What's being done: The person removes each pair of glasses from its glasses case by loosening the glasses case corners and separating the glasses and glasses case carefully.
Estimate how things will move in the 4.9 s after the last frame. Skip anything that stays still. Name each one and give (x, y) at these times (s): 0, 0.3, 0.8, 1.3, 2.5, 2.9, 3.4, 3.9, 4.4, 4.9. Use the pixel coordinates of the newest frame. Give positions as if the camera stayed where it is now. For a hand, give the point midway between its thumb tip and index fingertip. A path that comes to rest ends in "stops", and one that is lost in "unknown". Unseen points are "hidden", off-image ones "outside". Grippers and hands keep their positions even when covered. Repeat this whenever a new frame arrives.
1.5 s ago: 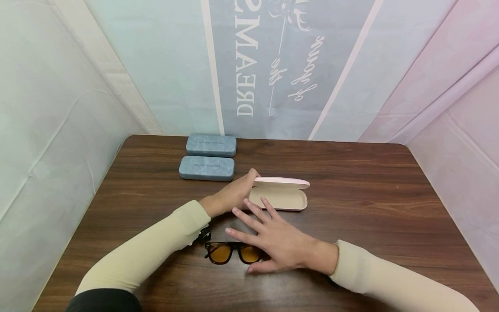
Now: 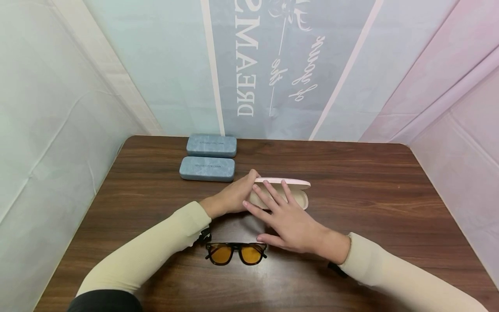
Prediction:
right hand: (254, 223) (258, 216) (265, 205) (271, 195) (283, 181) (290, 175) (294, 172) (294, 175) (290, 180) (289, 180)

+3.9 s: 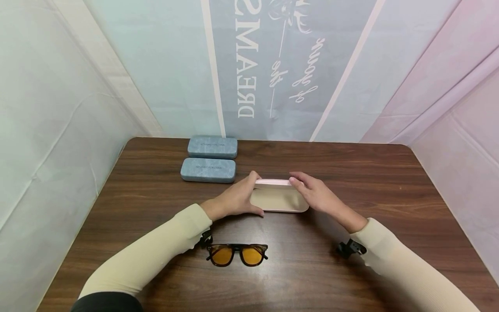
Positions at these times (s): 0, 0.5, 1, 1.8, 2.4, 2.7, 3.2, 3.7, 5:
right hand: (295, 176) (291, 181) (289, 181) (290, 185) (289, 186) (289, 187) (289, 189) stops

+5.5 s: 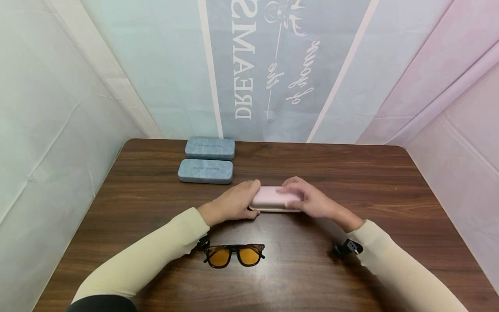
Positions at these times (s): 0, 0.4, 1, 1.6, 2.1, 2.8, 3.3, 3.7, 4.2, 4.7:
left hand: (262, 205) (261, 206) (261, 206) (262, 206) (267, 201) (267, 202) (266, 202) (266, 203) (267, 202) (270, 197)

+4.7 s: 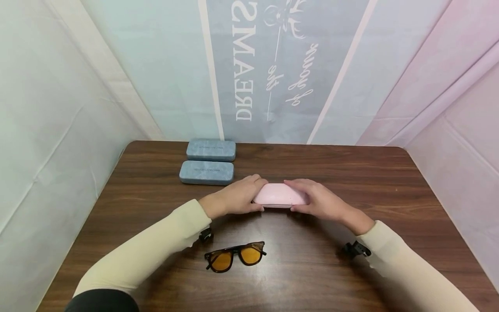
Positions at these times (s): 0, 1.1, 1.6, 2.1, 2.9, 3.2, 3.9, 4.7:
pink glasses case: (281, 195) (296, 177) (303, 172) (309, 166) (317, 160) (318, 158) (320, 157) (321, 161)
left hand: (271, 197) (287, 181) (294, 174) (300, 170) (308, 162) (310, 158) (310, 157) (313, 161)
right hand: (292, 196) (310, 178) (316, 171) (323, 167) (330, 159) (331, 158) (330, 157) (333, 161)

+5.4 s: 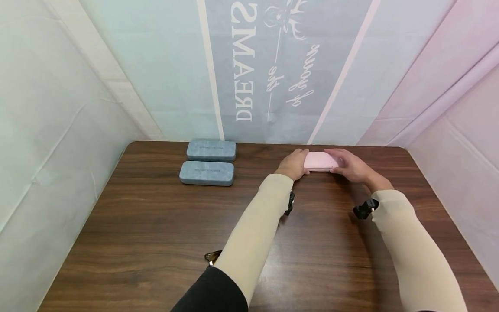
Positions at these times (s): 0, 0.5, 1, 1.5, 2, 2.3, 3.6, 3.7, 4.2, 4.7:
left hand: (314, 160) (313, 157) (313, 158) (310, 158) (315, 156) (318, 153) (303, 163) (300, 163) (284, 161) unknown
right hand: (333, 160) (333, 159) (332, 160) (333, 159) (335, 158) (333, 156) (320, 159) (319, 160) (312, 161) unknown

